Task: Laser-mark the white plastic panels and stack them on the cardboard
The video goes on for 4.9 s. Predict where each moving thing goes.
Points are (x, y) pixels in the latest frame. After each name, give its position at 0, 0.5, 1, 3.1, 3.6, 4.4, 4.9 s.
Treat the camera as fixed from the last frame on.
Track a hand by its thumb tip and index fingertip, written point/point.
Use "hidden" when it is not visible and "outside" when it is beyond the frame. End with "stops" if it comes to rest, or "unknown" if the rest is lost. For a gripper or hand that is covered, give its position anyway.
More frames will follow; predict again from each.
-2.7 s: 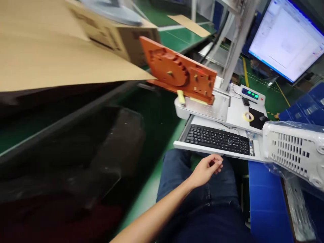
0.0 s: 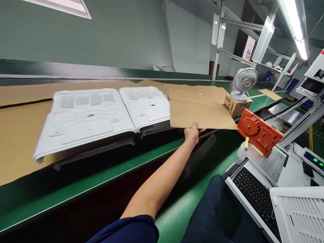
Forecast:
white vented plastic panel: hidden hidden outside (256, 134) stops
brown cardboard sheet: (200, 108) (197, 99) (201, 105) stops
left hand: (197, 118)/(197, 120) (198, 104)/(198, 105) (231, 127)/(226, 126) (240, 123)/(236, 117) (241, 122)/(237, 117) (240, 122)/(236, 117) (238, 122)/(234, 117)

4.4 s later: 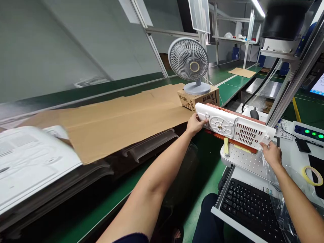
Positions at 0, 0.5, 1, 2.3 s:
white vented plastic panel: (234, 128) (233, 127) (234, 131) (237, 135)
clear plastic bag: (283, 197) (284, 208) (302, 234) outside
left hand: (209, 120)/(203, 115) (207, 122)/(201, 116) (213, 139)/(206, 133) outside/(294, 235)
right hand: (262, 143)/(264, 144) (262, 143)/(264, 144) (274, 153)/(273, 152) outside

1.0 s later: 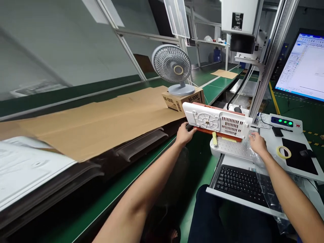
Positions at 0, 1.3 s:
clear plastic bag: (271, 186) outside
left hand: (200, 131)/(193, 127) (273, 209)/(269, 193)
right hand: (251, 136)/(251, 135) outside

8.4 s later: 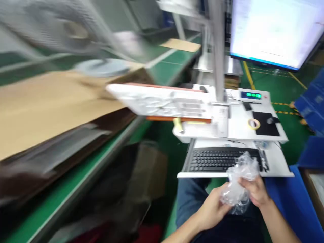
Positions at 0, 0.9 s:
white vented plastic panel: (166, 102) (157, 96)
clear plastic bag: (240, 182) (205, 115)
left hand: (236, 202)/(239, 196) (127, 101)/(101, 95)
right hand: (235, 175)/(235, 165) (198, 106)/(212, 101)

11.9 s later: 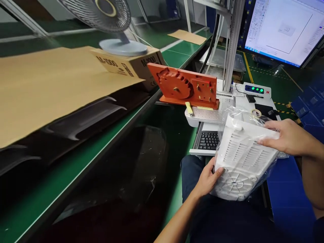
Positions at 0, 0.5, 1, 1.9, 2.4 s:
white vented plastic panel: (244, 159) (250, 161) (230, 162) (169, 176) hidden
clear plastic bag: (246, 154) (251, 166) (233, 174) (188, 181) hidden
left hand: (223, 167)/(225, 157) (230, 184)/(223, 167) (192, 170)/(184, 157) (81, 167)/(52, 187) unknown
right hand: (259, 141)/(262, 136) (294, 164)/(273, 141) (243, 173)/(241, 158) (232, 175)/(230, 172) unknown

